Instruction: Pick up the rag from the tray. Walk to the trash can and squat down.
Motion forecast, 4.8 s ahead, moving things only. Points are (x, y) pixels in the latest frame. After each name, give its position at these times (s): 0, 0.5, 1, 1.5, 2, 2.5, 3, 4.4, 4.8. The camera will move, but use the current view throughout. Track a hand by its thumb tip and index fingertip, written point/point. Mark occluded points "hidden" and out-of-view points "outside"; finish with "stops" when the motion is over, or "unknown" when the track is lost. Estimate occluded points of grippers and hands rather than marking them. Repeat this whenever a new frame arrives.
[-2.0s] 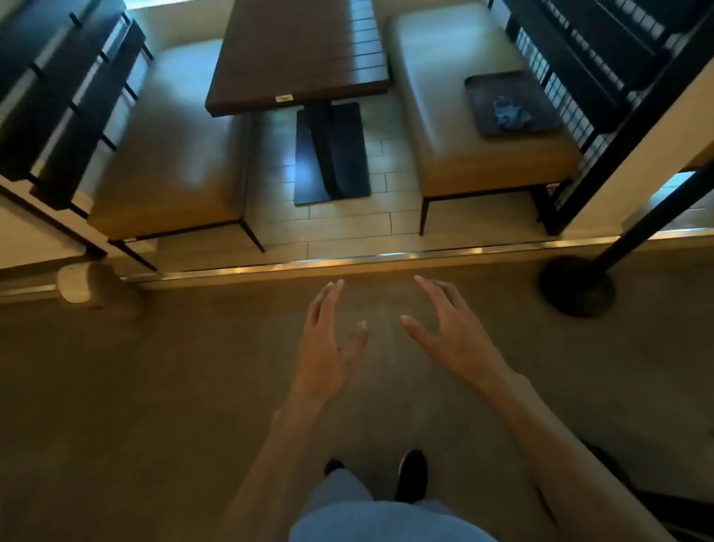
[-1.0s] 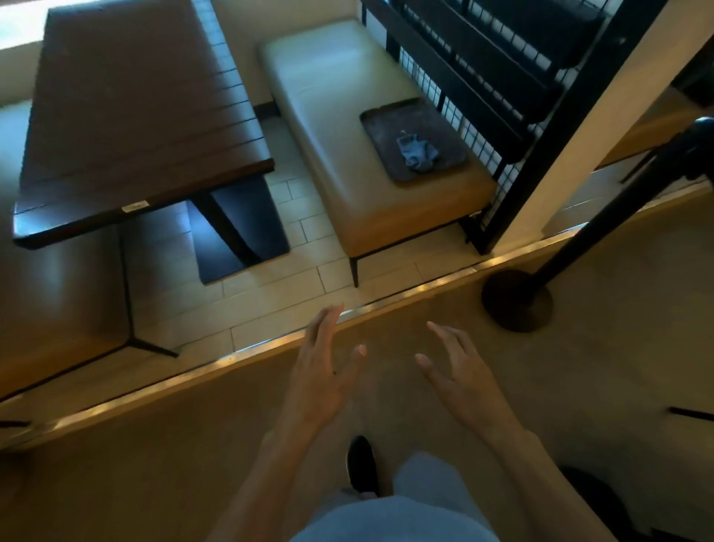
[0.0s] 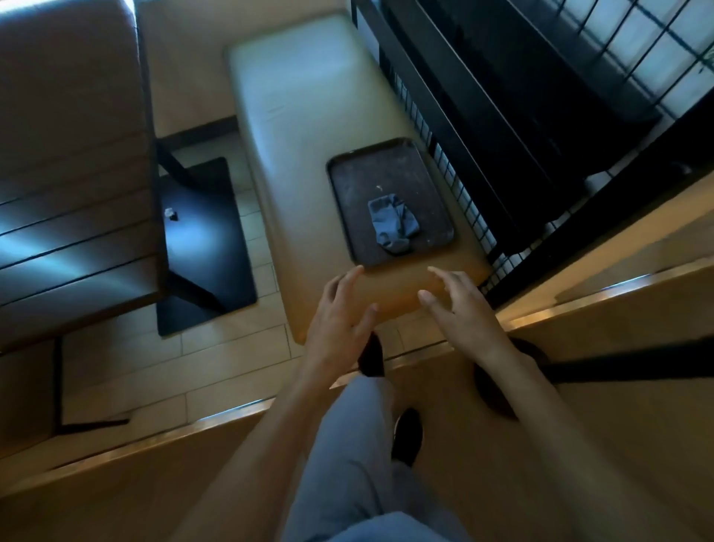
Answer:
blue rag: (393, 222) (393, 222) (391, 220) (390, 218) (392, 210) (352, 279) (216, 426) outside outside
left hand: (375, 303)/(358, 262) (380, 187)/(372, 165) (375, 199)/(371, 194) (376, 200)/(375, 199) (382, 211)/(381, 202) (334, 266)/(332, 249) (189, 379)/(154, 342) outside outside
right hand: (422, 290)/(431, 263) (405, 190)/(411, 184) (384, 194)/(388, 184) (386, 201)/(387, 197) (394, 211)/(390, 198) (352, 262)/(347, 249) (218, 375)/(210, 361) outside outside

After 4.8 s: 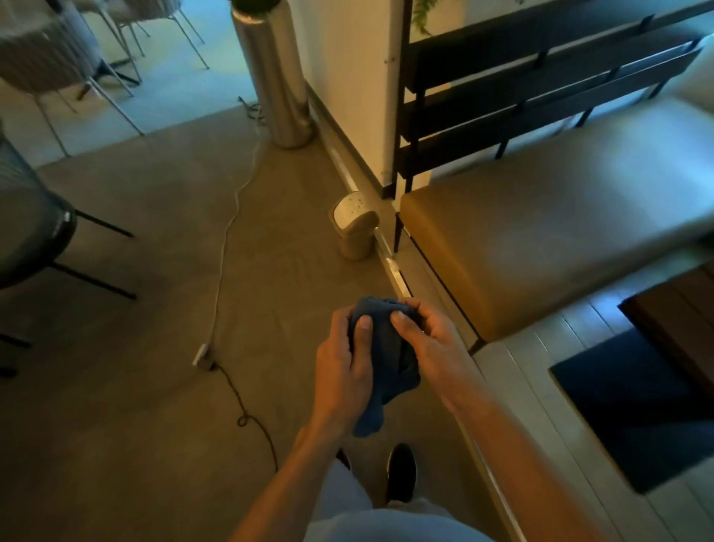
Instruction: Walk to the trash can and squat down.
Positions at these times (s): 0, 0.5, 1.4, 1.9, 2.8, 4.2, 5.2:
blue rag: (385, 355) (295, 233) (256, 112) (270, 83) (246, 85) (276, 143) (318, 209)
left hand: (366, 315)/(373, 312) (282, 202)/(289, 206) (248, 89)/(251, 96) (265, 64)/(266, 74) (249, 70)/(253, 76) (282, 134)/(286, 139) (318, 210)/(319, 208)
right hand: (395, 315)/(388, 305) (307, 211)/(306, 207) (267, 99)/(268, 100) (281, 73)/(281, 74) (261, 84)/(262, 83) (290, 141)/(295, 141) (329, 207)/(333, 206)

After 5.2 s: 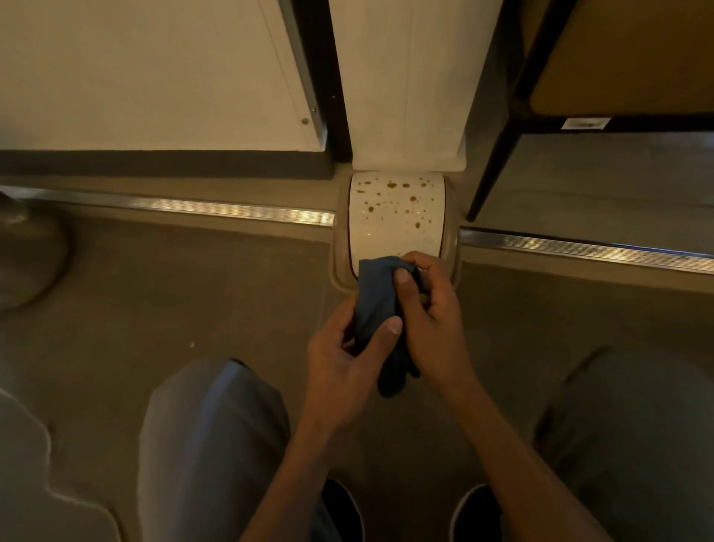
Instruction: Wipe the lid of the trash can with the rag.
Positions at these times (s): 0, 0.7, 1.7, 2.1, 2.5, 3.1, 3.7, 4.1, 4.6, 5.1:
blue rag: (383, 313) (383, 316) (335, 216) (342, 220) (347, 195) (348, 219) (348, 205) (351, 235) (354, 241) (356, 270)
left hand: (393, 318)/(389, 306) (357, 281)/(358, 276) (350, 235)/(338, 211) (350, 243)/(346, 216) (348, 206)/(350, 184) (357, 236)/(355, 211) (357, 219)/(352, 189) (362, 179)/(360, 165) (359, 189)/(353, 173) (363, 270)/(362, 243)
right hand: (401, 272)/(395, 259) (454, 217)/(444, 208) (441, 165)/(426, 167) (443, 174)/(428, 170) stops

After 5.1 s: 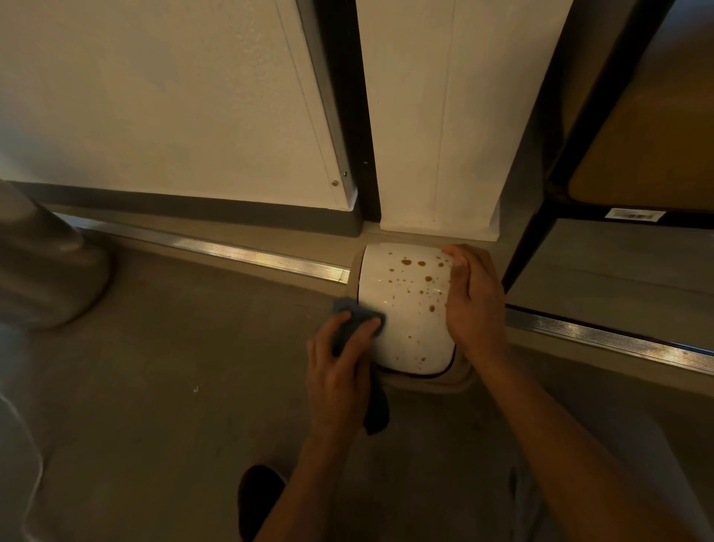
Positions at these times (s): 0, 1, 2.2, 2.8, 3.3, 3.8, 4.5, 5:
blue rag: (361, 346) (370, 328) (369, 325) (371, 327) (367, 326) (372, 320) (369, 337) (370, 332)
left hand: (369, 346)/(371, 318) (369, 251)/(373, 234) (374, 248)/(383, 233) (378, 247)/(389, 236) (384, 243)/(396, 237) (383, 236)/(393, 239) (376, 262)/(382, 242) (379, 250)/(388, 241)

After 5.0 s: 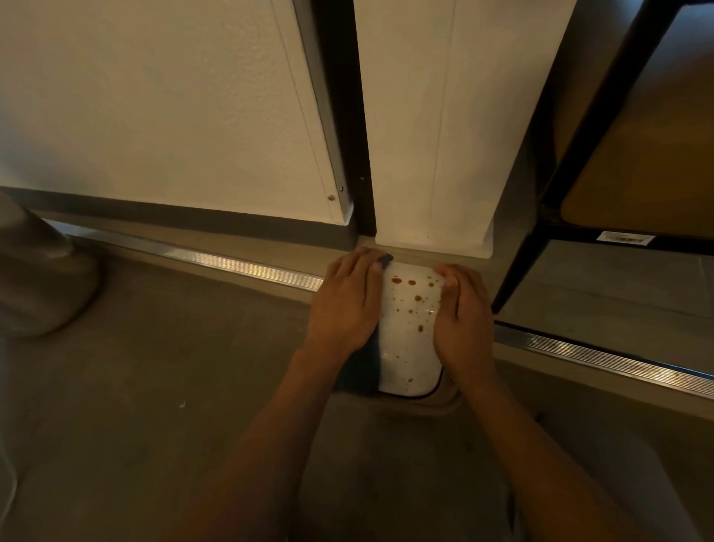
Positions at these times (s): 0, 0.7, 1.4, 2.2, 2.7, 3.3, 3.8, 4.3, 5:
blue rag: (364, 349) (353, 343) (358, 364) (363, 356) (360, 357) (356, 349) (351, 357) (354, 342) (352, 329)
left hand: (375, 266)/(384, 257) (364, 319)/(370, 285) (358, 284)/(363, 261) (362, 271)/(367, 256) (358, 310)/(352, 278) (354, 317)/(349, 283) (336, 296)/(339, 273) (367, 259)/(383, 254) (380, 274)/(397, 263)

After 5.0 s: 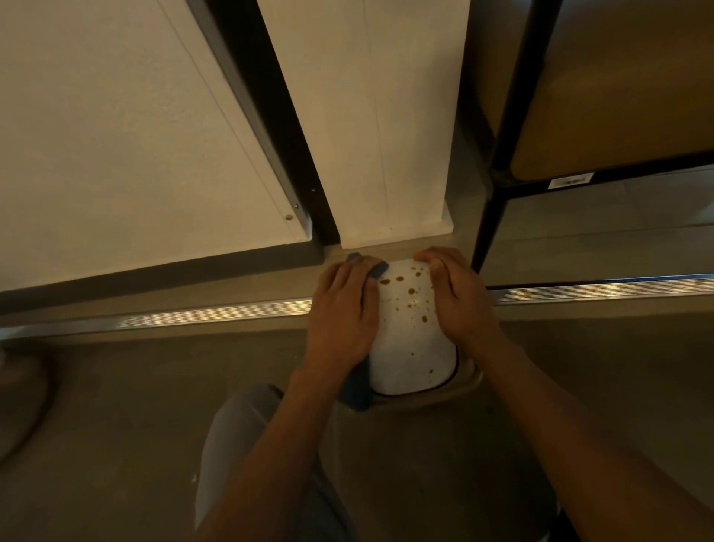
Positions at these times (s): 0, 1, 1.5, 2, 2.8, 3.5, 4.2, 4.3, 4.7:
blue rag: (359, 341) (355, 318) (353, 295) (356, 300) (344, 328) (360, 294) (340, 314) (352, 288) (342, 316)
left hand: (370, 279)/(381, 263) (389, 271)/(404, 261) (389, 276)/(407, 266) (394, 280)/(411, 266) (380, 255)/(393, 254) (369, 296)/(391, 284) (380, 252)/(400, 254) (396, 254)/(405, 252) (376, 255)/(387, 253)

